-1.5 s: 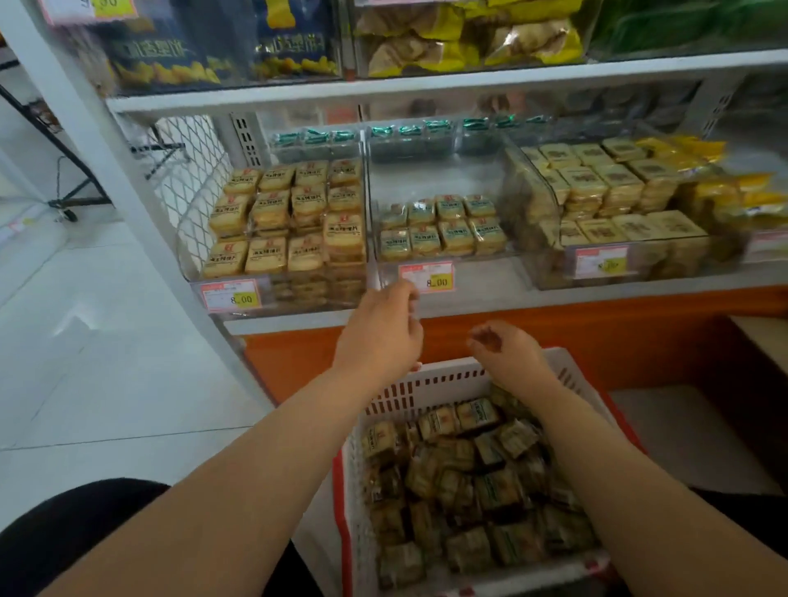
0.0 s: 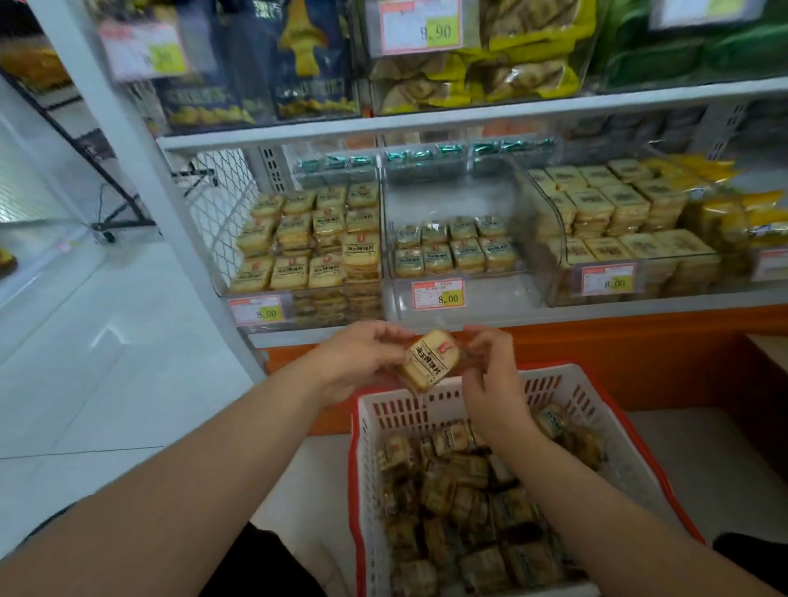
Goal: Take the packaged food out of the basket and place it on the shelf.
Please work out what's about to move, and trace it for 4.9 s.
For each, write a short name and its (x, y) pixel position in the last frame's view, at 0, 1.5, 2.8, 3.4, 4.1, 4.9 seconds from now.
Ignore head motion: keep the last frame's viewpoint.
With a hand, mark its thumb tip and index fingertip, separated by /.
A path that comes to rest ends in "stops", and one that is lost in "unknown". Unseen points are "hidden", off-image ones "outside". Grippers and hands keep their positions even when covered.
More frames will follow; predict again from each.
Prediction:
red-label wrapped cracker pack: (431, 359) (328, 259) stops
green-label wrapped cracker pack: hidden hidden hidden (498, 420) (416, 353) (444, 259)
left hand: (408, 357)/(417, 340) (309, 286)/(309, 287) (488, 418)/(482, 406) (478, 392)/(478, 390) (414, 351)/(418, 321) (425, 225)/(425, 235)
right hand: (467, 366)/(464, 346) (332, 282)/(335, 247) (524, 432)/(535, 415) (510, 399)/(492, 404) (429, 373)/(427, 331) (439, 275)/(426, 223)

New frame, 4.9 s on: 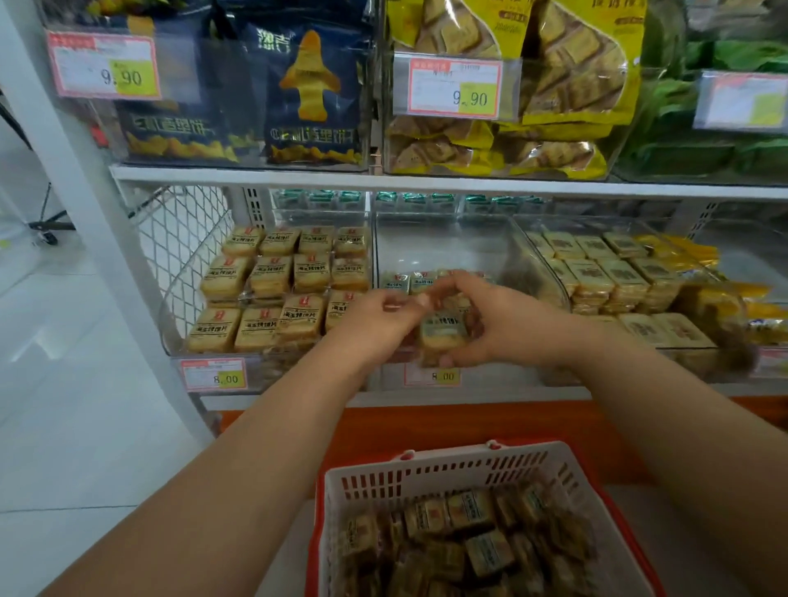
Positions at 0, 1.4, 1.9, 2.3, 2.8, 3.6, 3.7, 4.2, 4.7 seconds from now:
green-label wrapped cracker pack: (442, 332) (397, 344) (399, 343) (401, 358) (403, 378) stops
red-label wrapped cracker pack: hidden hidden hidden hidden hidden (518, 511) (510, 500) (480, 405) (332, 312)
left hand: (426, 297)/(422, 303) (372, 358)/(406, 341) (376, 365)/(406, 348) (435, 390)/(454, 370) (482, 564)/(491, 551) (503, 506)/(505, 486) (496, 497)/(496, 473) (489, 426)/(468, 356) (308, 301)/(300, 300)
right hand: (440, 359)/(427, 294) (420, 349)/(399, 344) (424, 347)/(403, 335) (508, 368)/(498, 361) outside/(534, 582) (537, 575)/(526, 518) (524, 559)/(525, 502) (454, 447)/(472, 371) (301, 353)/(347, 258)

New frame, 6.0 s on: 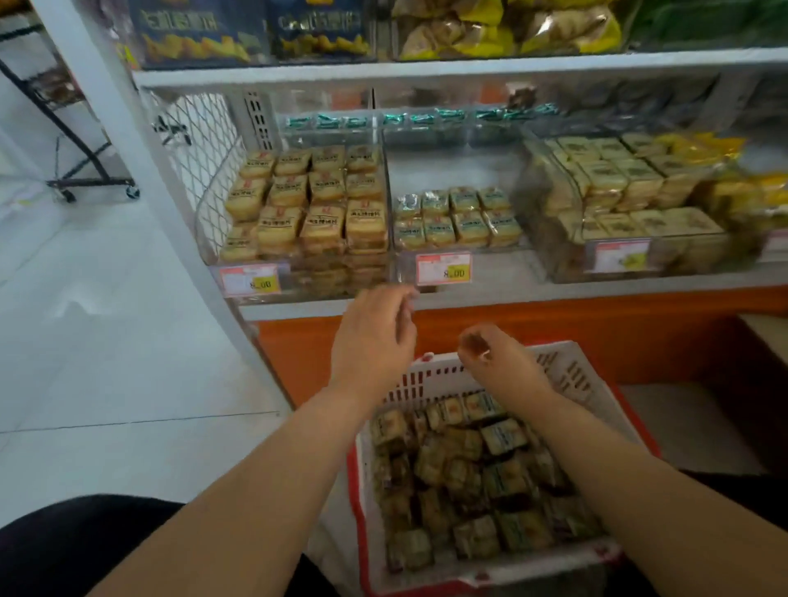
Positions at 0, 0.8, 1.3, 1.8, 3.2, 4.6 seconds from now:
green-label wrapped cracker pack: (502, 437) (500, 431) (497, 374) (479, 208) (464, 259) (457, 270)
left hand: (408, 308)/(416, 292) (450, 434)/(450, 423) (476, 338)/(488, 332) (437, 259)/(442, 233) (479, 276)/(442, 273) (542, 391)/(542, 376)
right hand: (458, 351)/(456, 341) (488, 445)/(515, 423) (492, 403)/(489, 362) (485, 229)/(480, 189) (458, 251)/(435, 252) (570, 422)/(577, 406)

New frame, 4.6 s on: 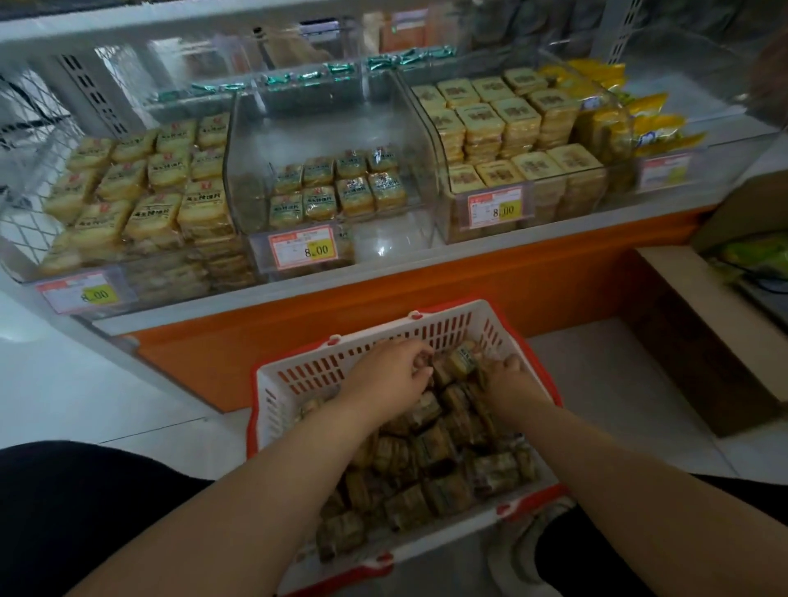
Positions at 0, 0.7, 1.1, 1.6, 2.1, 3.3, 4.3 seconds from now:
red-label wrapped cracker pack: hidden (417, 330) (317, 300) (92, 199) (10, 231) (47, 231) (37, 243)
left hand: (433, 362)/(437, 346) (403, 320)/(399, 318) (324, 324)/(302, 279) (57, 179)/(74, 204) outside (77, 214)/(78, 198) (151, 236)/(135, 197)
right hand: (484, 383)/(493, 365) (437, 323)/(428, 320) (329, 303)/(354, 263) (84, 255)/(111, 160) (29, 267)/(27, 209) (101, 243)/(110, 205) (165, 218)/(169, 179)

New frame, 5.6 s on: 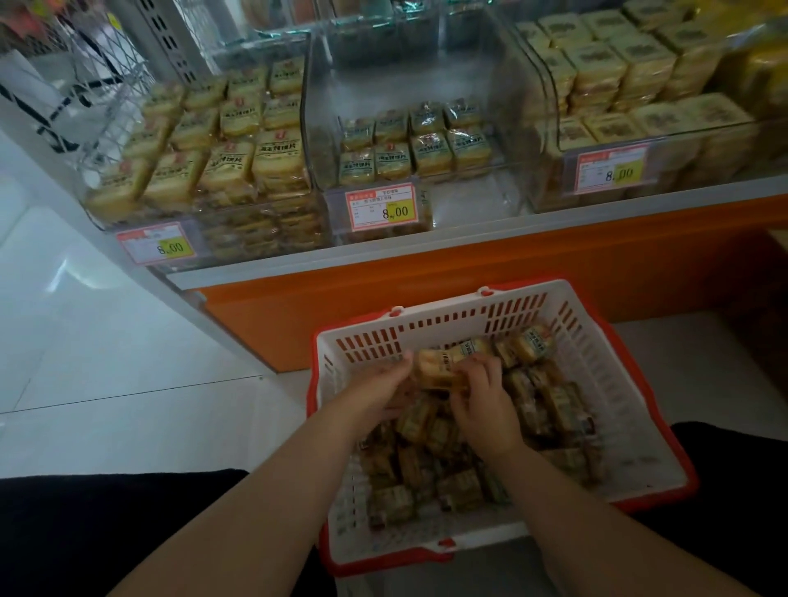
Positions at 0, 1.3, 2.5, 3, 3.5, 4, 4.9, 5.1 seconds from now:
red-label wrapped cracker pack: (440, 369) (303, 223) (282, 56) stops
red-label wrapped cracker pack: hidden hidden hidden hidden hidden (432, 422) (384, 303) (347, 269)
left hand: (417, 352)/(416, 362) (297, 169)/(298, 165) (235, 134)/(225, 112) (235, 118)/(221, 92) (399, 318)/(397, 318) (447, 425)/(427, 399) (369, 319)/(382, 296) (335, 285)/(345, 250)
right hand: (453, 393)/(454, 369) (290, 264)/(296, 211) (264, 76)/(275, 41) (288, 85)/(291, 35) (452, 266)/(448, 257) (435, 421)/(431, 417) (373, 351)/(390, 259) (339, 322)/(350, 230)

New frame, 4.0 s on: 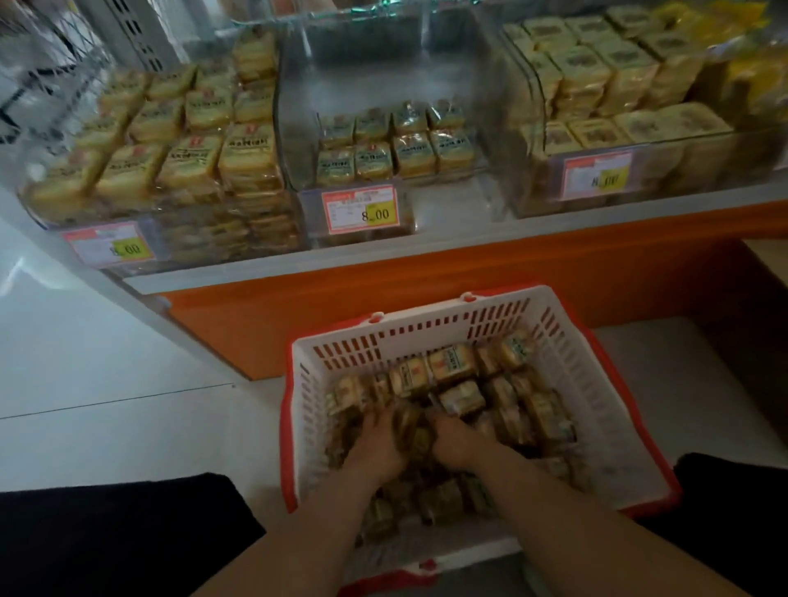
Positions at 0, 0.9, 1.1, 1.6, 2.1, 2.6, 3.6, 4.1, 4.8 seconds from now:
red-label wrapped cracker pack: (414, 431) (361, 312) (318, 275) (206, 89) (184, 43) (212, 44) (205, 48) stops
red-label wrapped cracker pack: (350, 394) (350, 394) (350, 394) (350, 394) hidden hidden hidden (357, 387) (363, 329)
left hand: (429, 434)/(408, 406) (345, 329)/(360, 303) (306, 293)/(319, 254) (192, 112)/(174, 56) (155, 31)/(156, 32) (216, 70)/(196, 22) (355, 400)/(367, 367) (362, 386)/(361, 361) (363, 305)/(373, 292)
right hand: (417, 430)/(412, 426) (350, 365)/(368, 264) (311, 335)/(323, 232) (215, 144)/(206, 55) (223, 101)/(222, 49) (231, 94)/(241, 44) (432, 374)/(428, 390) (437, 395)/(426, 393) (384, 354)/(374, 314)

